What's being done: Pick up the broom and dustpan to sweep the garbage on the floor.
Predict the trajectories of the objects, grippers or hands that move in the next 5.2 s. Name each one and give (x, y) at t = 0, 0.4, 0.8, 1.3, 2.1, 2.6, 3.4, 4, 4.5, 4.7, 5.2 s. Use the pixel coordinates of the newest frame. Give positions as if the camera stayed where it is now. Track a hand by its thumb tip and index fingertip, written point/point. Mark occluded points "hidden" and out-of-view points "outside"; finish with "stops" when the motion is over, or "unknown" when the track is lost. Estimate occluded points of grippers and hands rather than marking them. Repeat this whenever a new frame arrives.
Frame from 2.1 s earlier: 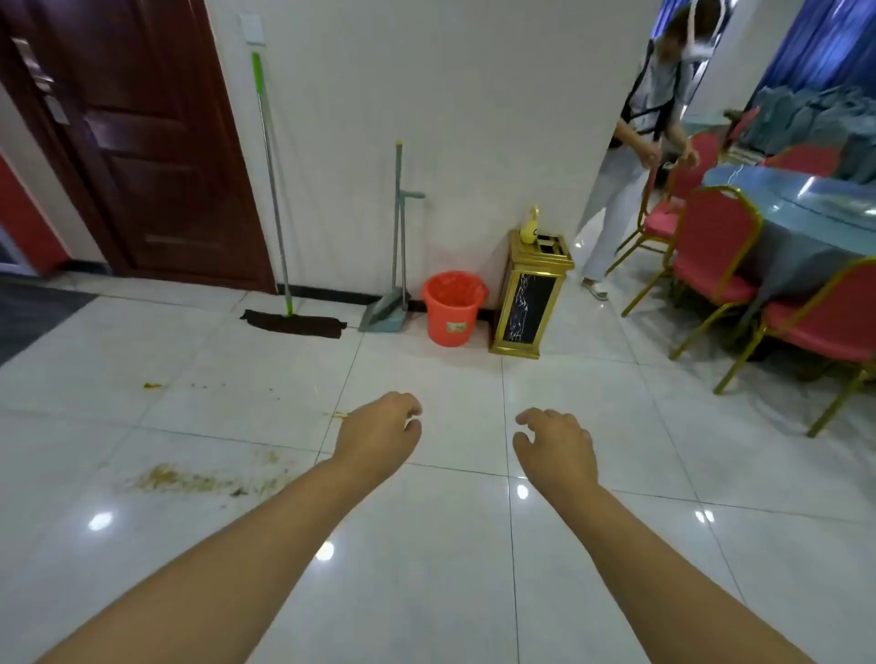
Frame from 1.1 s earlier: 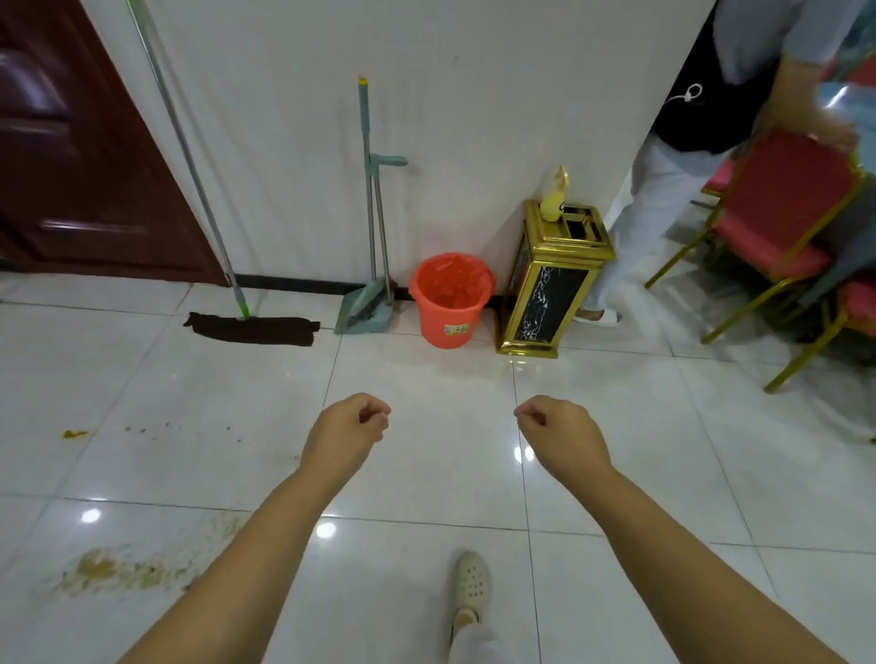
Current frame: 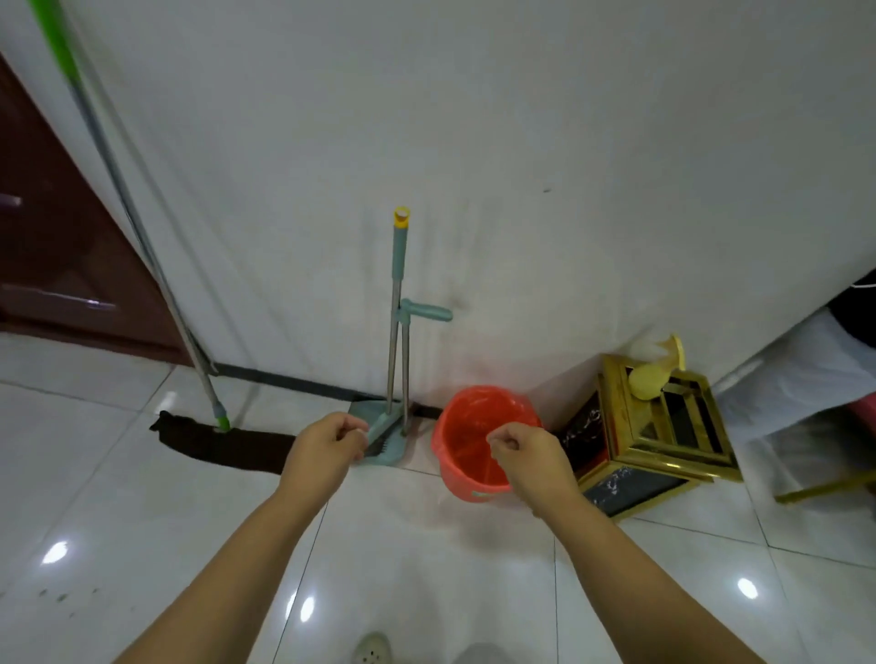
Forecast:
teal broom with yellow handle tip: (394, 329) (394, 329) (400, 280) (396, 274) (381, 354) (416, 461) outside outside outside outside outside
teal long-handled dustpan: (385, 431) (385, 431) (398, 322) (397, 324) (394, 407) (371, 518) outside outside outside outside outside
left hand: (358, 435)/(369, 432) (411, 334)/(421, 330) (429, 310)/(432, 303) (432, 307)/(431, 307) (410, 379)/(416, 386) (394, 481)/(421, 492) (343, 659)/(391, 641) outside outside outside outside
right hand: (495, 441)/(483, 439) (464, 312)/(453, 311) (442, 254)/(435, 252) (395, 231)/(385, 249) (374, 338)/(376, 344) (421, 452)/(414, 473) (415, 623)/(418, 622) outside outside outside outside

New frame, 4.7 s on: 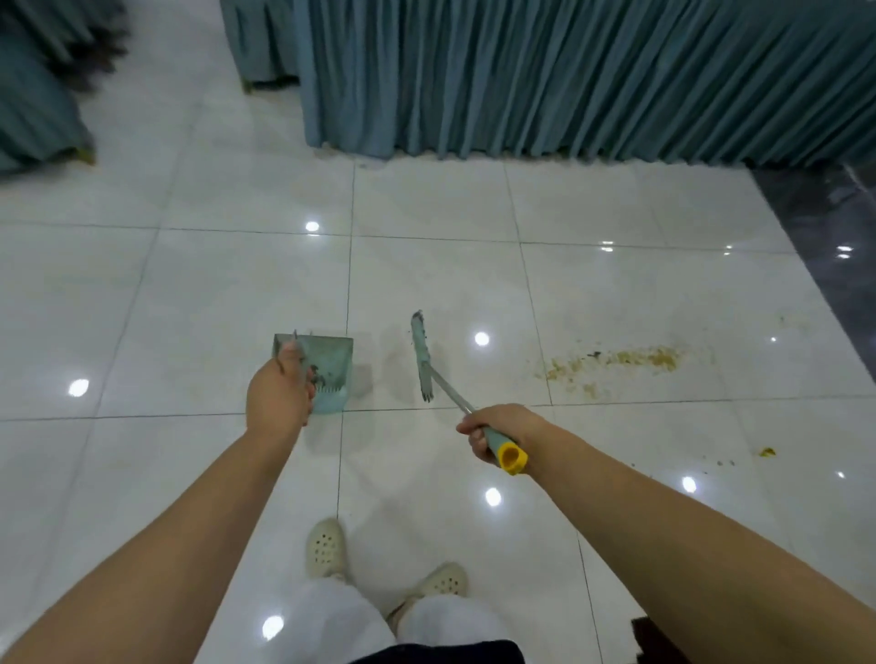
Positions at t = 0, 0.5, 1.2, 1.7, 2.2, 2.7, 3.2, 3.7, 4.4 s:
teal broom with yellow handle tip: (456, 397) (246, 401) (283, 394) (488, 402) (557, 412) (414, 514) (489, 463) (579, 409) (344, 395)
teal long-handled dustpan: (320, 371) (63, 363) (85, 373) (328, 369) (406, 380) (296, 423) (320, 455) (403, 413) (198, 421)
left hand: (286, 337)/(311, 383) outside/(57, 369) (24, 362)/(77, 383) (280, 358)/(318, 383) (358, 380)/(388, 400) (248, 427)/(287, 450) (278, 442)/(321, 466) (354, 415)/(387, 438) (142, 433)/(190, 446)
right hand: (463, 432)/(465, 429) (266, 411)/(266, 418) (312, 395)/(310, 394) (519, 403)/(517, 405) (591, 423)/(582, 425) (444, 517)/(441, 533) (520, 468)/(517, 479) (613, 418)/(607, 426) (379, 394)/(376, 401)

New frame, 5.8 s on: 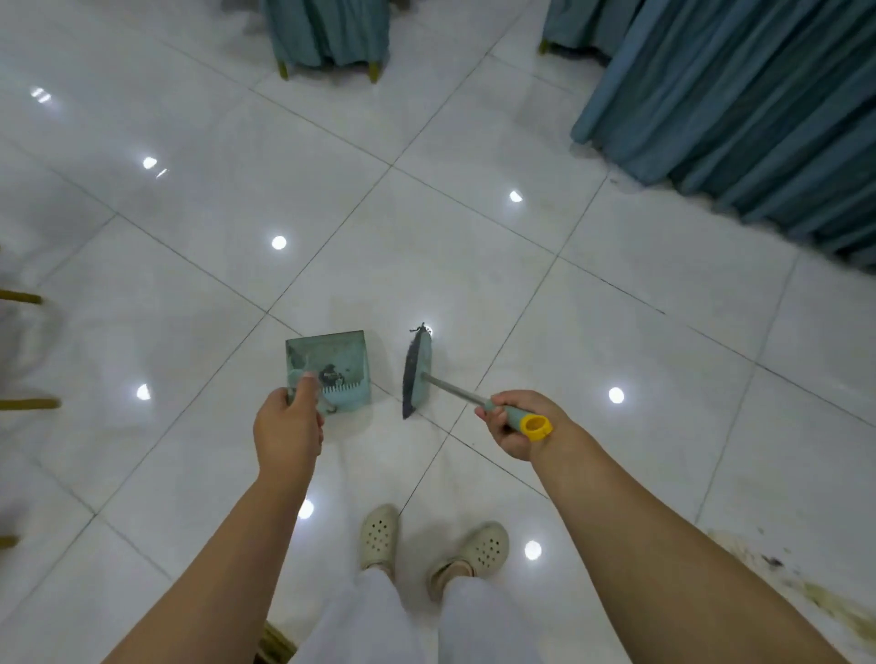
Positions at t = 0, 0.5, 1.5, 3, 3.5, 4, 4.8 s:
teal broom with yellow handle tip: (463, 393) (715, 500) (669, 532) outside (836, 441) outside (875, 370)
teal long-handled dustpan: (328, 371) (611, 374) (724, 381) (841, 528) (807, 310) (822, 278) (841, 243)
left hand: (307, 374)/(314, 402) (600, 360)/(587, 390) (719, 360)/(686, 383) (815, 479)/(787, 503) (798, 281)/(773, 307) (834, 259)/(796, 284) (848, 233)/(807, 260)
right hand: (492, 407)/(489, 406) (756, 540)/(742, 536) (708, 598)/(689, 588) outside (862, 483)/(848, 479) outside outside

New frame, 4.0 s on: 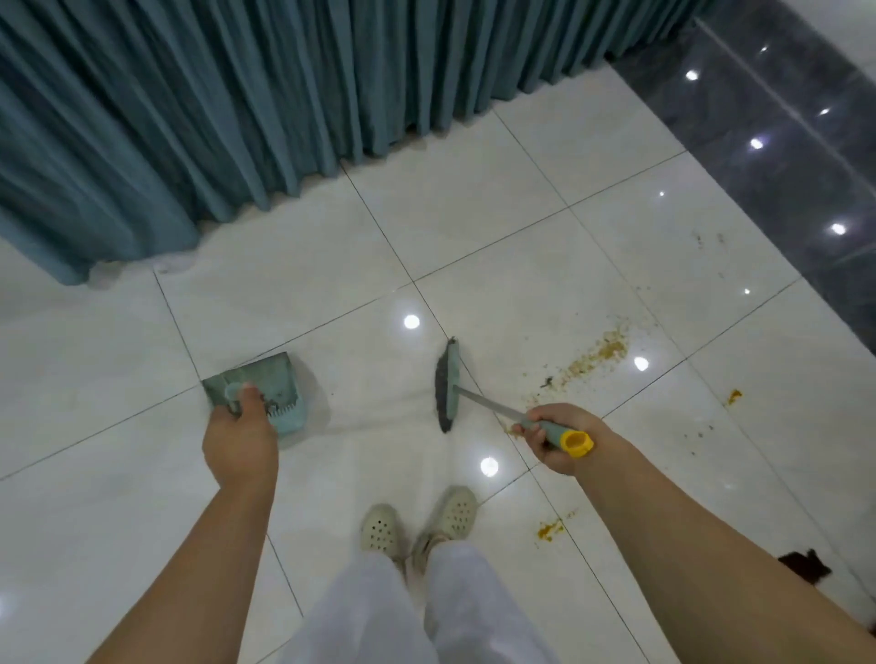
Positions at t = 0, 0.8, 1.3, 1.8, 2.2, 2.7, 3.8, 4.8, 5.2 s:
teal broom with yellow handle tip: (498, 408) (379, 400) (436, 335) (594, 338) (668, 353) (537, 218) (663, 219) (730, 221) (744, 183)
teal long-handled dustpan: (260, 394) (231, 358) (285, 326) (423, 257) (504, 221) (463, 128) (595, 77) (688, 75) (727, 71)
left hand: (239, 385)/(254, 412) (216, 361)/(232, 392) (279, 338)/(290, 371) (421, 270)/(421, 303) (489, 231)/(485, 262) (451, 128)/(444, 161) (582, 68)/(564, 96) (688, 76)/(667, 96) (713, 61)/(692, 81)
right hand: (526, 422)/(520, 423) (411, 411)/(410, 418) (467, 340)/(464, 341) (634, 348)/(625, 350) (705, 363)/(688, 372) (566, 237)/(557, 240) (689, 235)/(676, 243) (753, 241)/(739, 241) (764, 198)/(748, 203)

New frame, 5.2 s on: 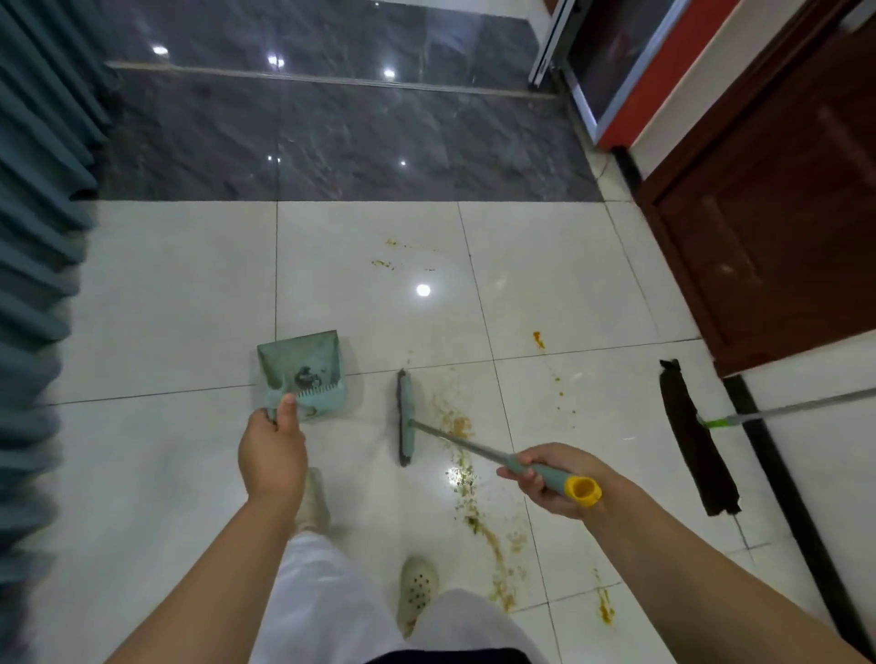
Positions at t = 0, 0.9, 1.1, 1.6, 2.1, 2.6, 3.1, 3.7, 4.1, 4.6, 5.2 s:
teal broom with yellow handle tip: (471, 446) (329, 300) (381, 310) (468, 301) (476, 244) (522, 277) (505, 152) (532, 144) (526, 176) (504, 228) (461, 346)
teal long-handled dustpan: (302, 374) (149, 227) (209, 219) (344, 192) (411, 172) (454, 165) (461, 98) (482, 84) (487, 84) (481, 122) (465, 205)
left hand: (277, 395)/(285, 425) (162, 237)/(166, 268) (213, 230)/(214, 259) (338, 201)/(334, 228) (398, 177)/(391, 198) (447, 152)/(437, 181) (445, 84)/(434, 106) (468, 74)/(455, 91) (480, 72)/(465, 89) (485, 105)/(465, 123) (472, 179)/(444, 199)
right hand: (515, 466)/(503, 469) (362, 311)/(354, 315) (418, 322)/(406, 327) (499, 315)/(485, 317) (491, 254)/(487, 257) (536, 283)/(529, 291) (516, 164)/(511, 165) (542, 153)/(541, 158) (532, 188)/(530, 190) (508, 237)/(505, 249) (463, 364)/(459, 374)

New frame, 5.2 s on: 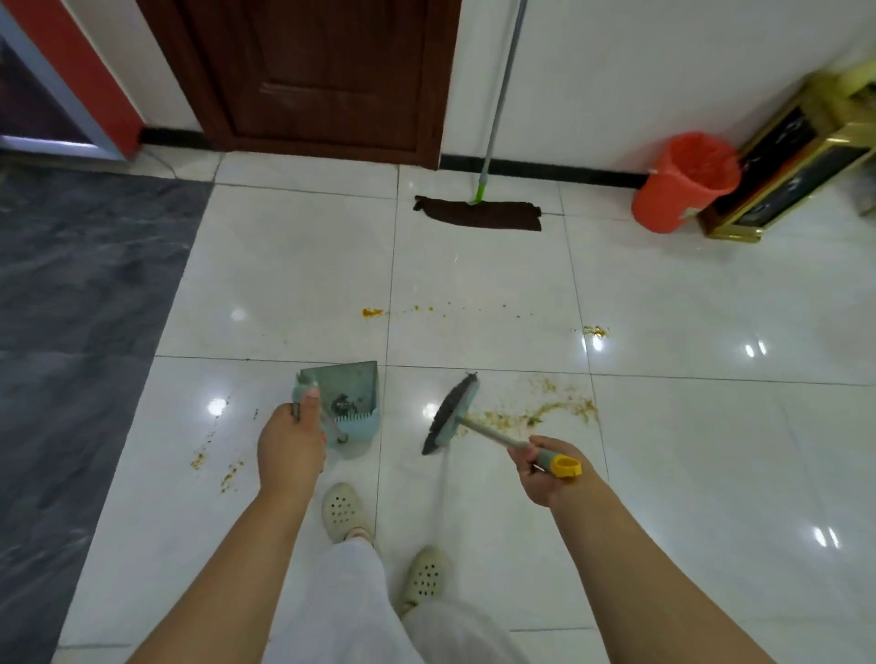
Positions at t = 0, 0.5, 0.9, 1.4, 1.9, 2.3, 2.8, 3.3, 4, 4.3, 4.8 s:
teal broom with yellow handle tip: (491, 434) (477, 470) (494, 479) (557, 461) (508, 367) (467, 313) (545, 322) (675, 370) (683, 341) (663, 346) (755, 367)
teal long-handled dustpan: (341, 400) (364, 402) (365, 413) (412, 399) (406, 307) (397, 243) (438, 239) (554, 273) (602, 293) (597, 297) (646, 305)
left hand: (308, 384)/(318, 426) (329, 387)/(334, 428) (355, 397)/(355, 437) (380, 382)/(380, 421) (381, 287)/(380, 322) (381, 233)/(378, 269) (438, 233)/(428, 266) (549, 263)/(535, 295) (593, 283)/(579, 317) (594, 292)/(578, 322) (644, 295)/(628, 321)
right hand: (526, 442)/(520, 442) (516, 496)/(503, 496) (523, 495)/(516, 497) (591, 478)/(581, 480) (531, 383)/(523, 384) (495, 324)/(490, 327) (577, 329)/(570, 334) (714, 385)/(713, 383) (721, 356)/(710, 354) (693, 357)/(679, 355) (794, 391)/(786, 389)

